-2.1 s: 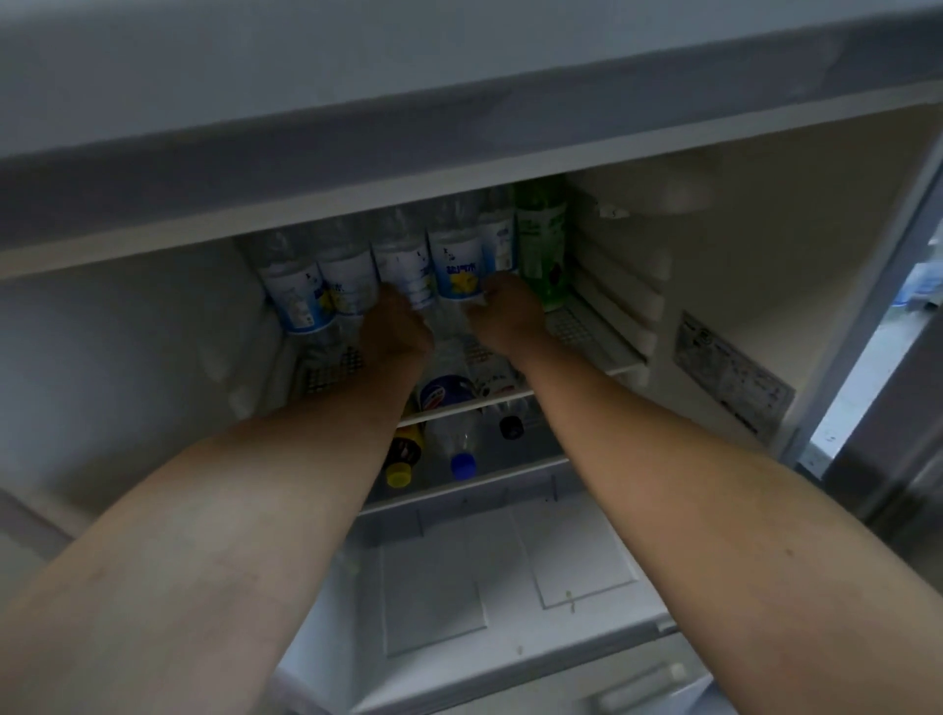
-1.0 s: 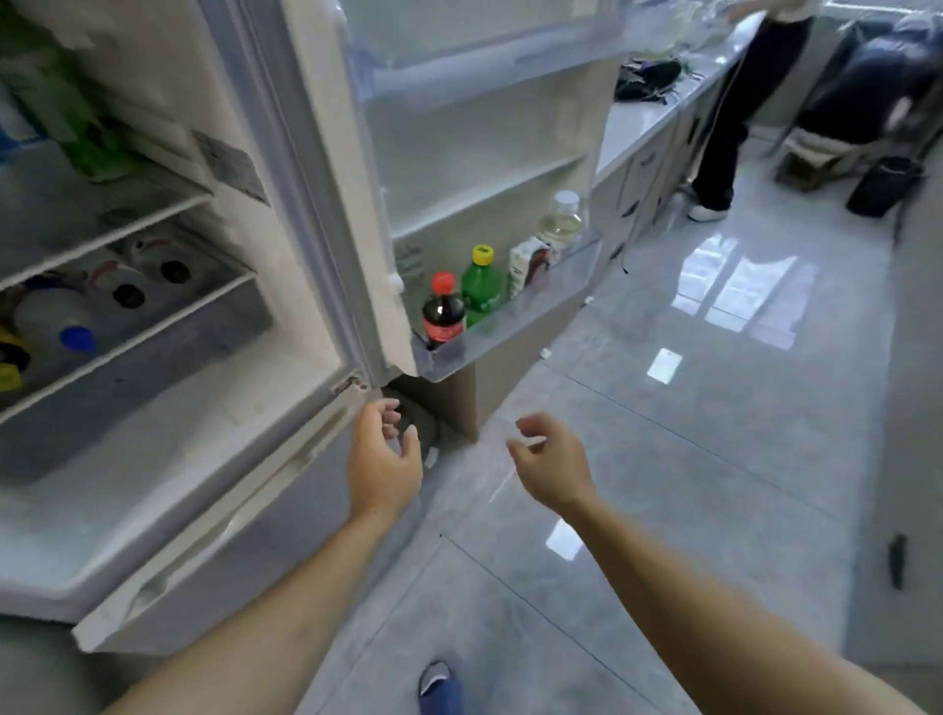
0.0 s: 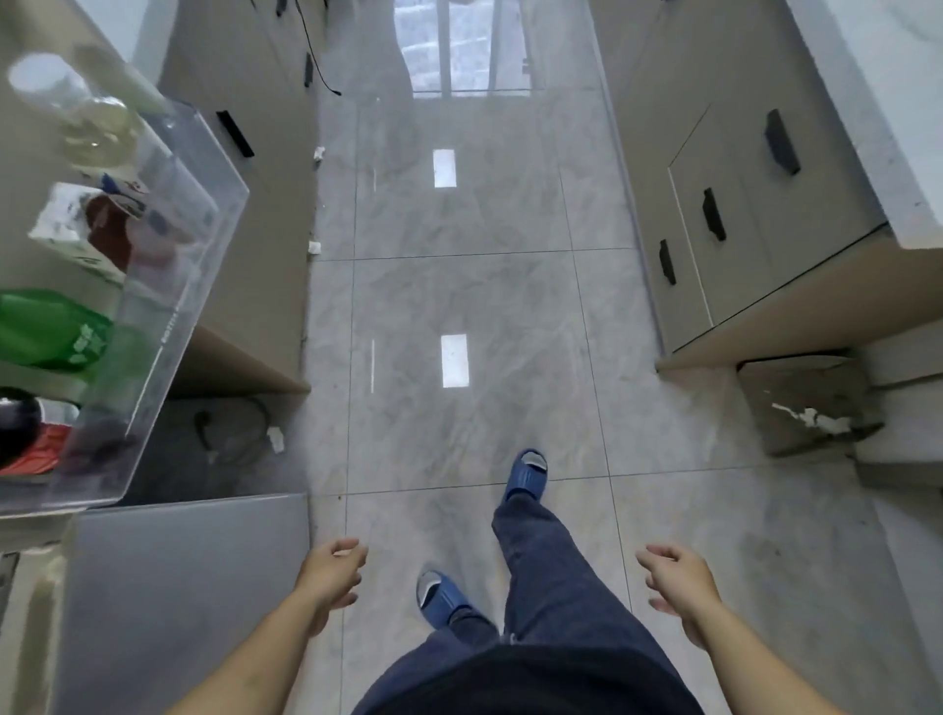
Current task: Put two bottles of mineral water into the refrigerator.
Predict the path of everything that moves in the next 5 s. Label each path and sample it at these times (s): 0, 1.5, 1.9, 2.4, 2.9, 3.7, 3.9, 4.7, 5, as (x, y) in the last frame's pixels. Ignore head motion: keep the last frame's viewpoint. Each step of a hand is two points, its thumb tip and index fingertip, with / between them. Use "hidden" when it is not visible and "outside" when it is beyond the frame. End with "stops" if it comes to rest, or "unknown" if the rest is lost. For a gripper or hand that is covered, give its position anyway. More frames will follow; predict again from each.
left hand: (363, 545)/(359, 544) (341, 153)/(340, 157) (321, 147)/(322, 154) (345, 175)/(349, 186) (71, 46)/(60, 46) outside outside outside outside
right hand: (640, 558)/(644, 555) (516, 114)/(522, 120) (432, 58)/(441, 67) (314, 55)/(318, 64) outside outside outside outside outside

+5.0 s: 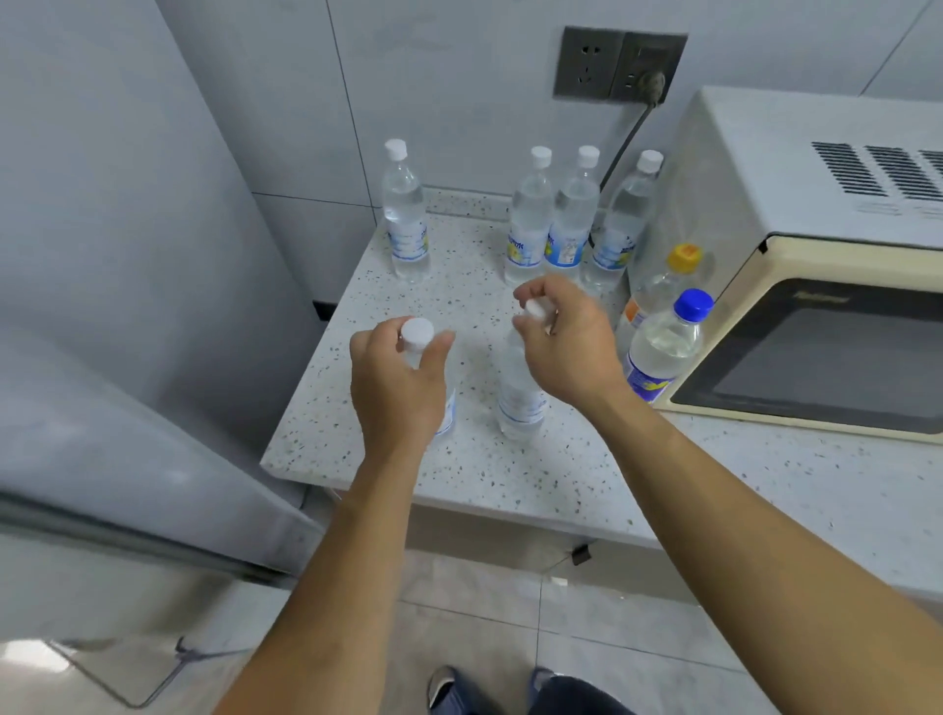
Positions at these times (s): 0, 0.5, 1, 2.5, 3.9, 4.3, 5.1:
clear water bottle with white cap: (430, 383) (416, 379) (427, 486) outside outside outside outside
clear water bottle with white cap: (522, 380) (530, 370) (540, 460) outside outside outside outside
left hand: (446, 331)/(416, 325) (462, 403)/(406, 380) (468, 516)/(437, 483) outside outside outside outside
right hand: (520, 314)/(516, 297) (496, 399)/(540, 358) (532, 476)/(528, 446) outside outside outside outside

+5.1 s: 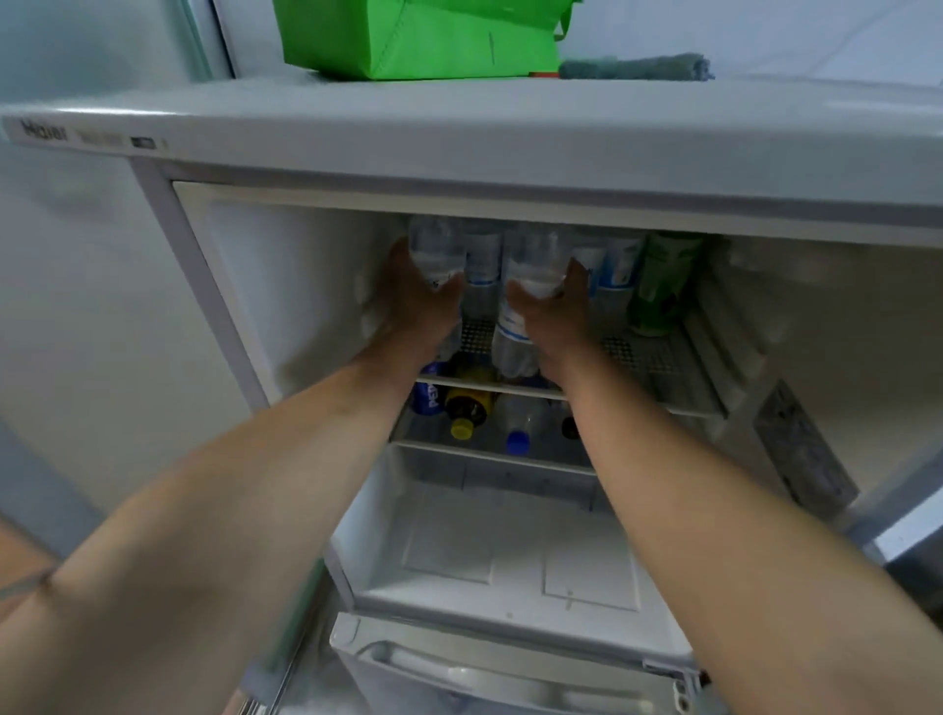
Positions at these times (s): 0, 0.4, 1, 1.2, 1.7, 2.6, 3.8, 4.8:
clear water bottle with white cap: (528, 292) (509, 286) (484, 274) (482, 273) (483, 278) hidden hidden hidden
left hand: (462, 273)/(428, 241) (455, 310)/(417, 274) (460, 308)/(421, 285) (456, 319)/(434, 303) (438, 335)/(436, 304) outside outside outside
right hand: (507, 282)/(544, 256) (487, 293)/(519, 261) (464, 303)/(493, 289) (469, 307)/(498, 292) (489, 321)/(489, 318) outside unknown

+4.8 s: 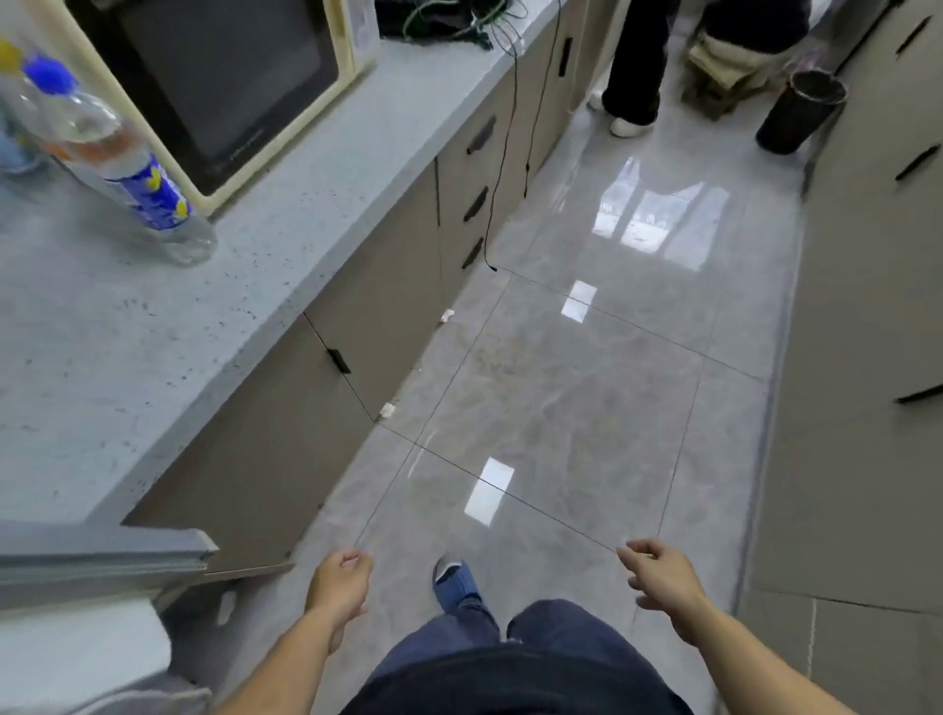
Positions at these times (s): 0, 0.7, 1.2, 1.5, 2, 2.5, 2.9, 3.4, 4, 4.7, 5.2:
clear water bottle with white cap: hidden outside outside outside outside outside outside outside outside (77, 376) (301, 427)
clear water bottle with white cap: hidden outside outside outside outside outside outside outside outside (98, 249) (261, 312)
left hand: (364, 559)/(366, 558) (338, 469)/(335, 475) (220, 393)/(212, 391) outside outside outside outside outside outside (6, 294)/(2, 327) (236, 400)/(267, 353)
right hand: (621, 550)/(625, 554) (533, 350)/(540, 356) (264, 291)/(258, 292) outside outside outside outside outside outside (91, 259)/(59, 231) (200, 269)/(228, 322)

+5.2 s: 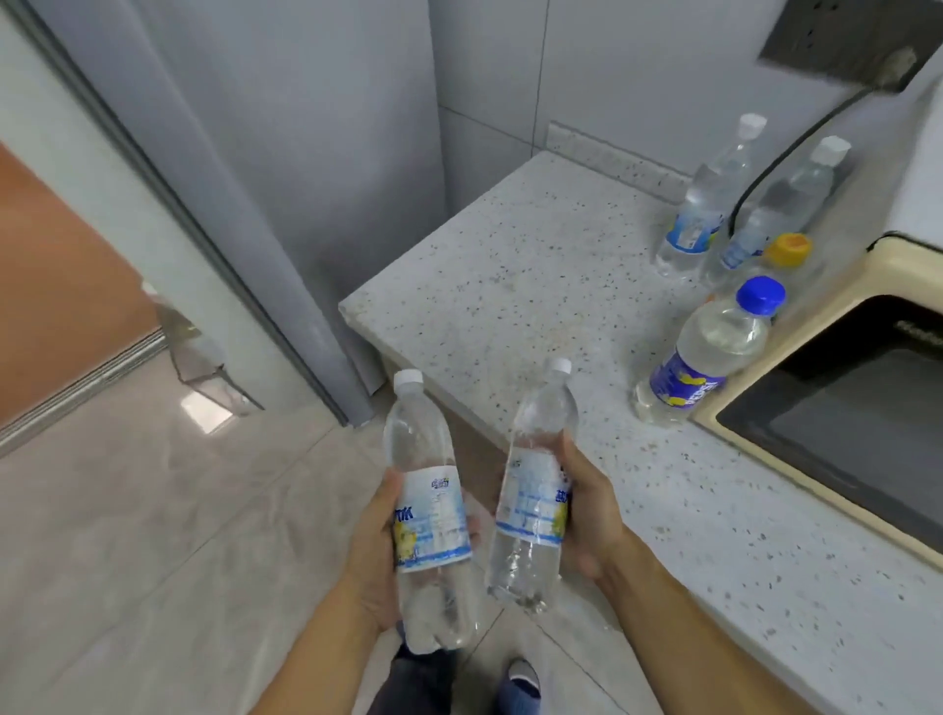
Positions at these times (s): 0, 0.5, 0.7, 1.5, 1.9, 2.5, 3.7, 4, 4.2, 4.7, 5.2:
clear water bottle with white cap: (429, 513) (198, 685) outside outside outside outside outside outside outside outside outside
clear water bottle with white cap: (535, 486) (295, 601) (142, 640) outside outside outside outside outside outside outside outside
left hand: (397, 473)/(458, 500) (125, 665)/(211, 650) outside/(72, 693) outside outside outside outside outside outside outside outside
right hand: (554, 436)/(510, 458) (299, 535)/(274, 586) (154, 567)/(139, 614) outside outside outside outside outside outside outside outside

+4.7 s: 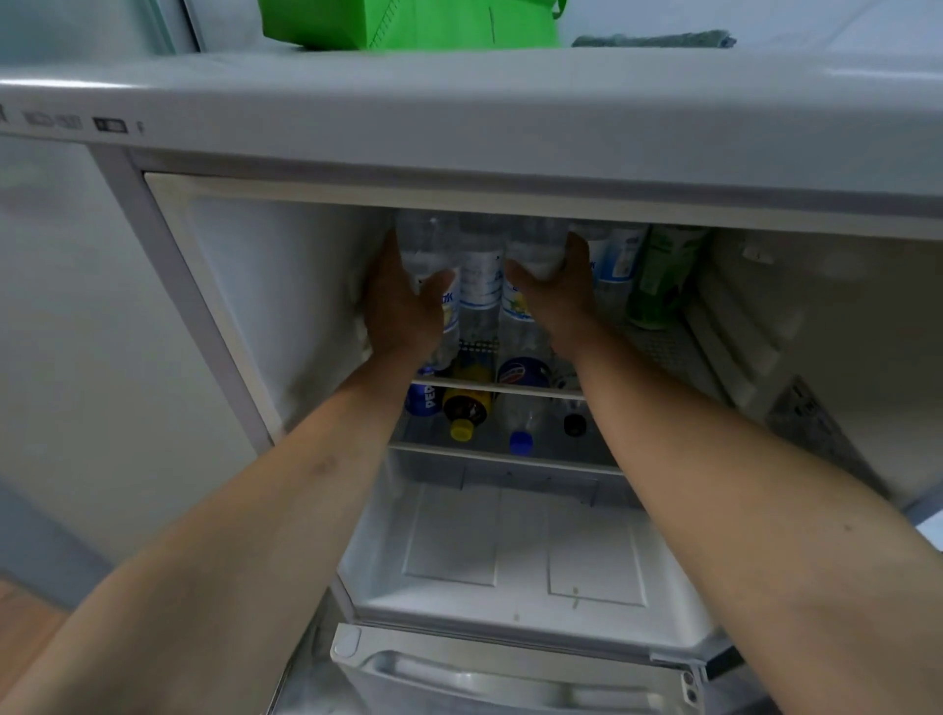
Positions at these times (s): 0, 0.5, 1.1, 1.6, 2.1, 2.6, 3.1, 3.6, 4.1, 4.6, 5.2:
left hand: (449, 273)/(401, 227) (455, 318)/(397, 254) (517, 453)/(503, 416) outside outside outside outside outside outside outside outside
right hand: (505, 265)/(554, 238) (508, 294)/(556, 269) (583, 438)/(586, 434) outside unknown

